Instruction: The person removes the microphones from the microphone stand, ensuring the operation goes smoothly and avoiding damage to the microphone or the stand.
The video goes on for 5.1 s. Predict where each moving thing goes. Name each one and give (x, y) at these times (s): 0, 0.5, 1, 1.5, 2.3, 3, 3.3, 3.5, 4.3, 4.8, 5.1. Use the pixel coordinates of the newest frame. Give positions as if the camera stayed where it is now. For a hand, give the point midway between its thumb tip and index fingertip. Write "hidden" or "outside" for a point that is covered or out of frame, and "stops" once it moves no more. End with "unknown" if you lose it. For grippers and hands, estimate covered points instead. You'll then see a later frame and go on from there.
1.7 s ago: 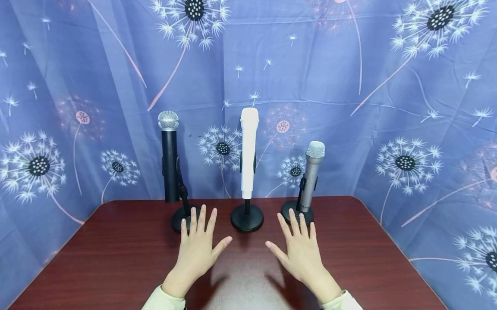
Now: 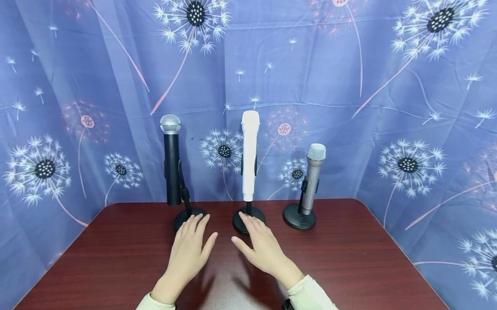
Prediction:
black microphone with silver mesh head: (172, 160) (172, 160) (172, 160) (172, 160) (172, 160) (170, 163) (170, 165) (170, 166) (178, 168) (190, 170) (193, 174)
black round-base microphone stand: (186, 201) (186, 201) (186, 201) (186, 201) (188, 202) (188, 204) (188, 206) (188, 206) (196, 209) (204, 213) (207, 217)
left hand: (215, 225) (203, 226) (193, 230) (188, 233) (185, 234) (185, 237) (183, 239) (183, 239) (179, 239) (181, 226) (180, 206)
right hand: (238, 226) (225, 220) (212, 210) (201, 206) (189, 204) (188, 207) (189, 208) (189, 210) (196, 210) (204, 215) (207, 219)

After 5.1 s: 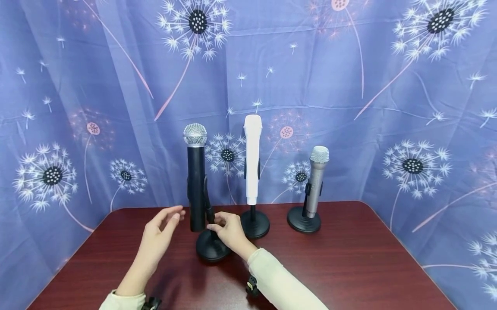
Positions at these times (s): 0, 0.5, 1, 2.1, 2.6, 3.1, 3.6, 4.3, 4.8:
black microphone with silver mesh head: (196, 177) (200, 183) (200, 185) (183, 154) (168, 167) (175, 193) (178, 218) (183, 268) (187, 282)
left hand: (184, 210) (193, 167) (207, 165) (192, 148) (173, 154) (178, 172) (182, 197) (191, 247) (195, 268)

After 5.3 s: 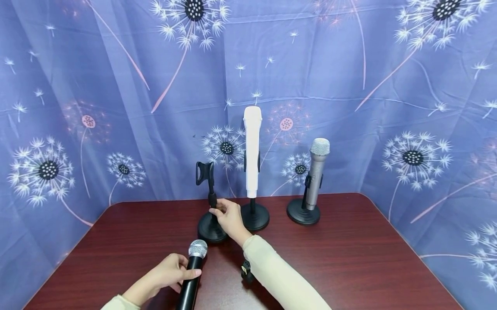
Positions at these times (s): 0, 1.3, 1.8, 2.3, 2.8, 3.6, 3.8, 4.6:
black microphone with silver mesh head: (190, 282) (192, 275) (191, 276) (194, 276) (200, 278) stops
left hand: (199, 272) (198, 272) (197, 273) (198, 272) (195, 250) (187, 158) (192, 158) (198, 164)

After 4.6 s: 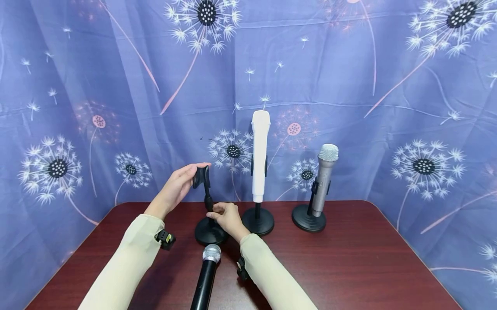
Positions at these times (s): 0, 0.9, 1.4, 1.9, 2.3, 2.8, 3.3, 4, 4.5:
black round-base microphone stand: (209, 208) (209, 209) (209, 209) (210, 215) stops
right hand: (211, 212) (211, 212) (211, 212) (211, 212) (210, 214) (210, 213) (211, 212) (212, 214) (222, 216)

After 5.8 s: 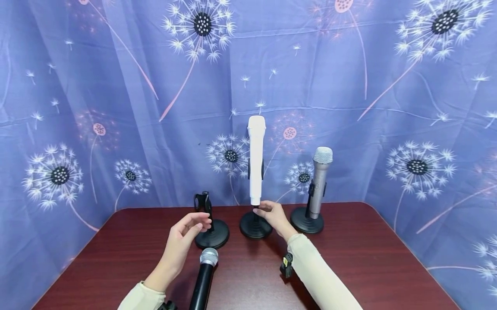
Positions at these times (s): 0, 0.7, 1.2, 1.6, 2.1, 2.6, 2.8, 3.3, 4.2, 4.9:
white microphone: (256, 160) (255, 161) (253, 165) (252, 168) (250, 173) (244, 175) (243, 174) (243, 171) (236, 163) (227, 142)
black round-base microphone stand: (256, 210) (256, 211) (254, 217) (255, 222) (253, 230) (252, 231) (251, 230) (252, 227) (251, 218) (251, 209)
left hand: (208, 220) (209, 222) (210, 221) (217, 213) (241, 169) (251, 166) (249, 164) (248, 161) (238, 153) (229, 134)
right hand: (258, 207) (254, 208) (253, 213) (253, 218) (252, 222) (251, 222) (250, 221) (250, 220) (247, 216) (249, 210)

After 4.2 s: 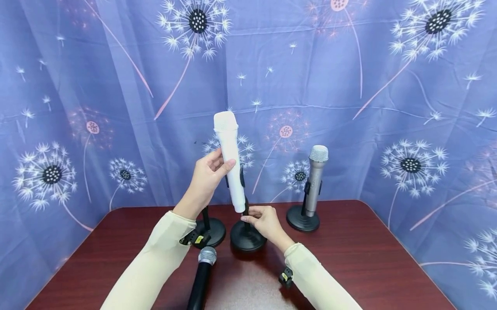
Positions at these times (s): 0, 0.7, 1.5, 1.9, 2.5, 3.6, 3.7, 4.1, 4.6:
white microphone: (232, 162) (223, 141) (215, 128) (207, 117) (219, 151) (230, 223) (230, 231) (232, 255) (232, 278)
black round-base microphone stand: (247, 216) (247, 208) (248, 206) (250, 207) (256, 204) (251, 205) (251, 205) (248, 207) (246, 208)
left hand: (234, 152) (225, 132) (219, 119) (209, 107) (219, 137) (231, 201) (232, 207) (237, 235) (238, 269)
right hand: (243, 215) (246, 209) (248, 208) (249, 210) (254, 209) (250, 209) (249, 209) (247, 211) (245, 211)

